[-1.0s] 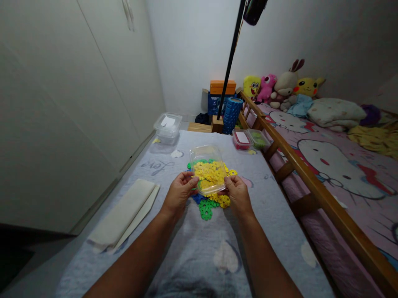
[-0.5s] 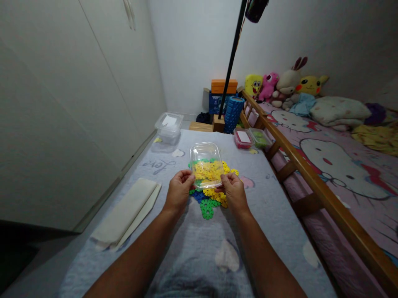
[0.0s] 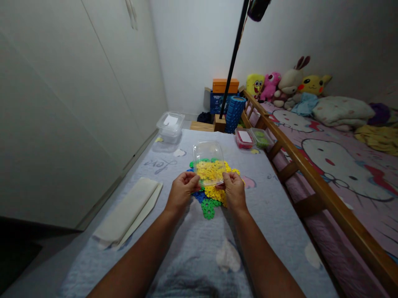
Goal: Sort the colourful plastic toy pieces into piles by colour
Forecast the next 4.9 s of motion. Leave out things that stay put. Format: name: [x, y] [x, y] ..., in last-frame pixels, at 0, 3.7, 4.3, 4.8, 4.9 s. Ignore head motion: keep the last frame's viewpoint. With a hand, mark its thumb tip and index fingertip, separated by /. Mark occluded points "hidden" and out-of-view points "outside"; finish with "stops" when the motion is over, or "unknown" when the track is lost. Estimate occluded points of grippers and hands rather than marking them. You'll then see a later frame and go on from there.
clear plastic container: [209, 163] [157, 149] stops
clear plastic container base: [244, 141] [243, 141] [240, 159] [233, 175] [233, 176]
clear lid with white label: [244, 136] [244, 136] [240, 153] [232, 169] [232, 170]
bunch of red toy pieces: [244, 142] [242, 142] [240, 161] [233, 176] [233, 178]
left hand: [201, 176]/[196, 177] [193, 173]/[192, 169] [196, 177]/[197, 171] [231, 196]/[232, 187] [229, 193]/[230, 188]
right hand: [223, 170]/[225, 177] [248, 143]/[249, 143] [248, 162]/[251, 163] [240, 181]/[247, 186] [241, 182]/[248, 187]

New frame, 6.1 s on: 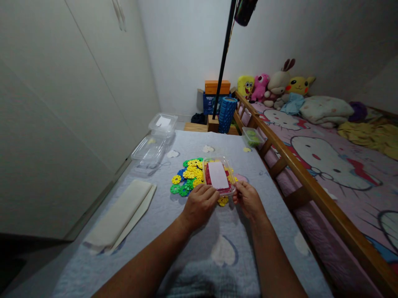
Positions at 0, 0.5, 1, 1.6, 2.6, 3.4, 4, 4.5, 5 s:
clear plastic container base: [218, 178] [217, 179] [217, 179] [217, 178] [215, 179] [214, 177] [215, 176] [226, 169] [211, 161]
clear lid with white label: [218, 175] [216, 175] [216, 176] [217, 175] [215, 176] [214, 172] [211, 171] [186, 164] [186, 164]
bunch of red toy pieces: [218, 179] [217, 178] [216, 179] [217, 178] [215, 178] [215, 178] [219, 177] [223, 169] [207, 172]
left hand: [220, 198]/[218, 199] [220, 199]/[219, 200] [224, 202]/[224, 191] [225, 200]/[221, 192] [223, 200]/[222, 194] [222, 195]/[221, 194] [219, 191]/[218, 193] [192, 177]/[190, 178] [192, 180]/[190, 181]
right hand: [233, 182]/[235, 188] [231, 184]/[233, 188] [225, 158]/[225, 160] [226, 156]/[226, 159] [226, 171]/[225, 162] [225, 169]/[225, 164] [221, 183]/[227, 186] [228, 176]/[232, 178] [220, 174]/[216, 174]

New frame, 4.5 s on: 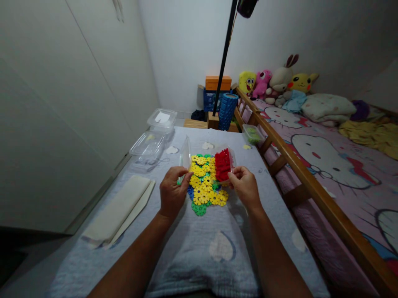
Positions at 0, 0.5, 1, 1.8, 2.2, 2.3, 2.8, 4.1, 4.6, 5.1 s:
clear plastic container base: [225, 166] [211, 157] [226, 149] [209, 165] [211, 165] [210, 165] [208, 166] [204, 164] [148, 136] [141, 139]
clear lid with white label: [185, 160] [185, 160] [186, 159] [209, 163] [210, 163] [210, 163] [208, 164] [204, 161] [148, 132] [141, 135]
bunch of red toy pieces: [223, 166] [207, 168] [210, 174] stops
left hand: [190, 173]/[189, 175] [191, 176]/[189, 177] [196, 177]/[195, 177] [216, 188]/[218, 187] [204, 180]/[204, 169] [200, 176]/[195, 165] [198, 178]/[192, 171] [194, 177]/[186, 173] [131, 147]/[123, 144] [122, 145]/[118, 143]
right hand: [228, 173]/[232, 175] [219, 171]/[216, 171] [229, 165]/[231, 167] [219, 174]/[221, 179] [218, 175]/[222, 174] [217, 175]/[221, 175] [214, 178]/[219, 175] [213, 175]/[218, 174] [225, 173]/[230, 170] [224, 176]/[228, 174]

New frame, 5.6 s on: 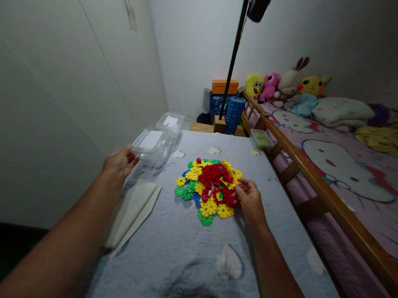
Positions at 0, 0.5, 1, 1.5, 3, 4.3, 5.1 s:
frosted plastic container base: [261, 140] [261, 140] [261, 140] hidden [247, 177] [239, 179] [237, 178]
frosted plastic lid: [261, 137] [261, 137] [261, 137] hidden [247, 174] [239, 177] [237, 176]
bunch of lime green toy pieces: [261, 141] [261, 141] [261, 141] hidden [247, 175] [240, 176] [238, 176]
left hand: [132, 148]/[128, 150] [179, 165]/[173, 163] [198, 177]/[198, 172] [198, 177]/[198, 172] [241, 192]/[240, 189] [236, 193]/[234, 196] [238, 189]/[235, 191]
right hand: [235, 185]/[238, 181] [246, 169]/[249, 166] [260, 146]/[262, 148] unknown

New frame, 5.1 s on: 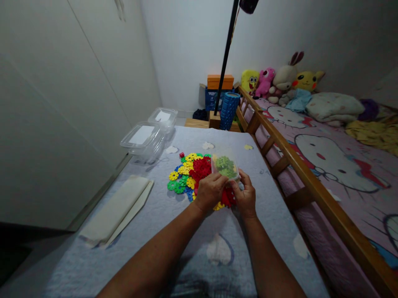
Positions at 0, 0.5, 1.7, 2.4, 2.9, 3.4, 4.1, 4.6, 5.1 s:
frosted plastic container base: [225, 170] [226, 172] [227, 170] [227, 169] [228, 170] [231, 166] [237, 160] [240, 156] [215, 161]
frosted plastic lid: [225, 167] [227, 169] [227, 167] [229, 159] [194, 148] [174, 155] [178, 158] [190, 159] [199, 160]
bunch of lime green toy pieces: [226, 167] [225, 170] [226, 167] [226, 167] [227, 171] [221, 170] [211, 168] stops
left hand: [228, 182]/[226, 184] [230, 188]/[228, 189] [231, 184]/[229, 185] [229, 175]/[230, 176] [188, 161]/[186, 161] [172, 170]/[169, 170] [178, 173]/[175, 173] [191, 182]/[192, 182] [201, 190]/[204, 189]
right hand: [232, 181]/[236, 171] [241, 179]/[243, 178] [234, 183]/[242, 175] [238, 184]/[243, 178] [243, 180]/[245, 177] unknown

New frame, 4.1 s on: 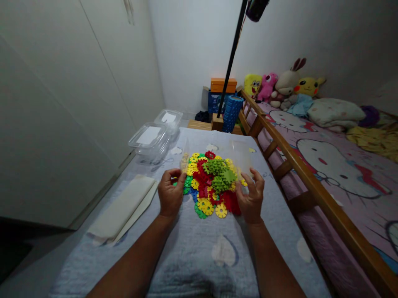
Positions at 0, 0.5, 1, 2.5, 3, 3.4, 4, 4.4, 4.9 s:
frosted plastic container base: [243, 162] [245, 159] [221, 163] [213, 169] [212, 170] [215, 171] [215, 171] [212, 169] [213, 168]
frosted plastic lid: [185, 159] [197, 161] [206, 161] [213, 167] [212, 169] [215, 170] [215, 170] [212, 168] [213, 167]
left hand: [184, 174]/[181, 174] [198, 183]/[199, 183] [208, 191]/[211, 190] [206, 187]/[197, 168] [204, 186]/[192, 166] unknown
right hand: [239, 183]/[240, 174] [249, 182]/[260, 174] [230, 186]/[238, 175] [225, 187]/[227, 176] [223, 187]/[224, 176] [226, 186]/[227, 177] [225, 189]/[225, 175] [220, 188]/[220, 177] [220, 188]/[220, 177]

